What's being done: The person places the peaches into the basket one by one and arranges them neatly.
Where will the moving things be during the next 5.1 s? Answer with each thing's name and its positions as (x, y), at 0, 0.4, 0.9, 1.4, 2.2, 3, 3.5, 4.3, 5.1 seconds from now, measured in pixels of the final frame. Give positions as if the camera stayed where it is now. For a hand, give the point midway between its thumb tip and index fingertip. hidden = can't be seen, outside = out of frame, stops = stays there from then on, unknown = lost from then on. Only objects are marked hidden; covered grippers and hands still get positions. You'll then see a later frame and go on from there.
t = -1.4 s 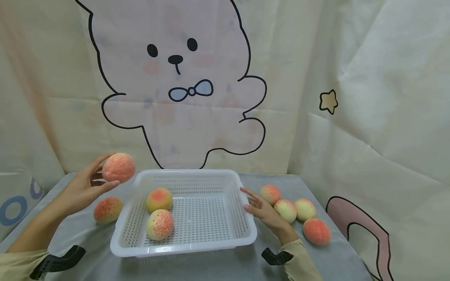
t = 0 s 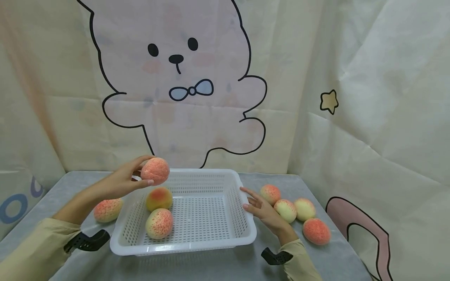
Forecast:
pink peach: (155, 171) (161, 172) (169, 174) (174, 176) (180, 184) (183, 192) (182, 194) stops
left hand: (158, 170) (164, 171) (174, 174) (179, 176) (185, 184) (187, 193) (188, 196) (184, 193) (177, 175)

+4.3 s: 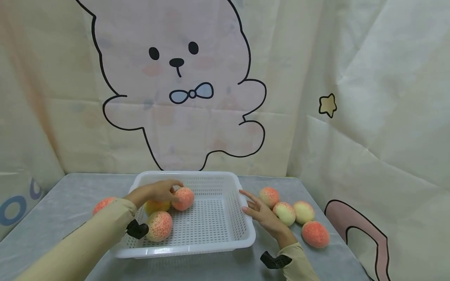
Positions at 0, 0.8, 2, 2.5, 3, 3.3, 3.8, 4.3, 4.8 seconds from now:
left hand: (184, 195) (177, 177) (152, 171) (135, 170) (123, 173) (117, 175) (112, 185) (111, 195) (113, 205)

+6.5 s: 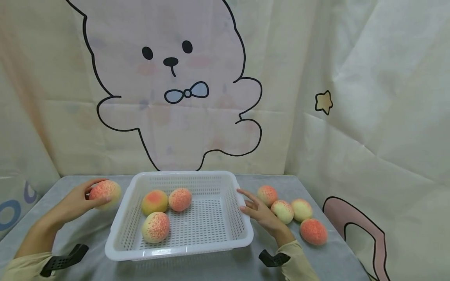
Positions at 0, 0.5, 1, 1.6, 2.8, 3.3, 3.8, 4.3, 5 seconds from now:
yellow peach with red speckles: (105, 195) (109, 183) (119, 181) (138, 184) (159, 195) (167, 198) (175, 204) (177, 210) (181, 212)
left hand: (110, 190) (114, 180) (125, 177) (145, 182) (166, 192) (175, 197) (182, 203) (185, 209) (190, 211)

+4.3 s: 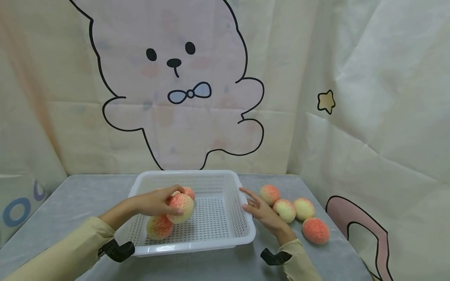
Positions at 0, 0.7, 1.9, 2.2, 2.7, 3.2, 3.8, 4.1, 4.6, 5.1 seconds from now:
yellow peach with red speckles: (180, 208) (184, 210) (178, 230) stops
left hand: (188, 207) (193, 209) (179, 219) (179, 210) (173, 201) (164, 195) (151, 183) (141, 180) (129, 182) (130, 190)

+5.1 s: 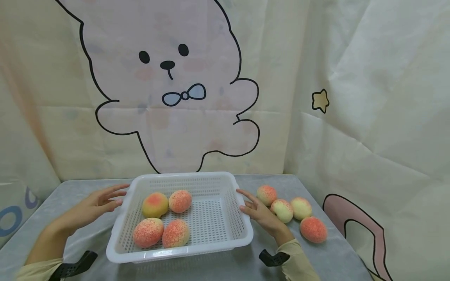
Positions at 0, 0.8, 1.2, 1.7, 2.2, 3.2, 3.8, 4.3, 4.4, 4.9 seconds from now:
left hand: (126, 194) (132, 201) stops
right hand: (241, 199) (241, 200) (240, 200) (242, 198) (250, 195) (286, 203) (314, 210) (323, 219) (322, 222) (319, 227)

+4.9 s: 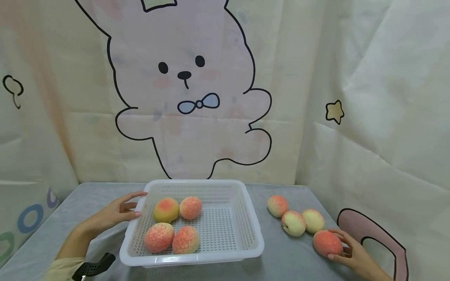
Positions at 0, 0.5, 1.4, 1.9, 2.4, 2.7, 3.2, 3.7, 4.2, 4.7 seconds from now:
large red-pink peach: (328, 244) (329, 244) (319, 233) (302, 224) (290, 214) (283, 209) (268, 208) (253, 209) (240, 211) (226, 213)
right hand: (333, 242) (337, 242) (326, 229) (309, 221) (295, 213) (290, 209) (274, 209) (259, 209) (247, 210) (231, 212)

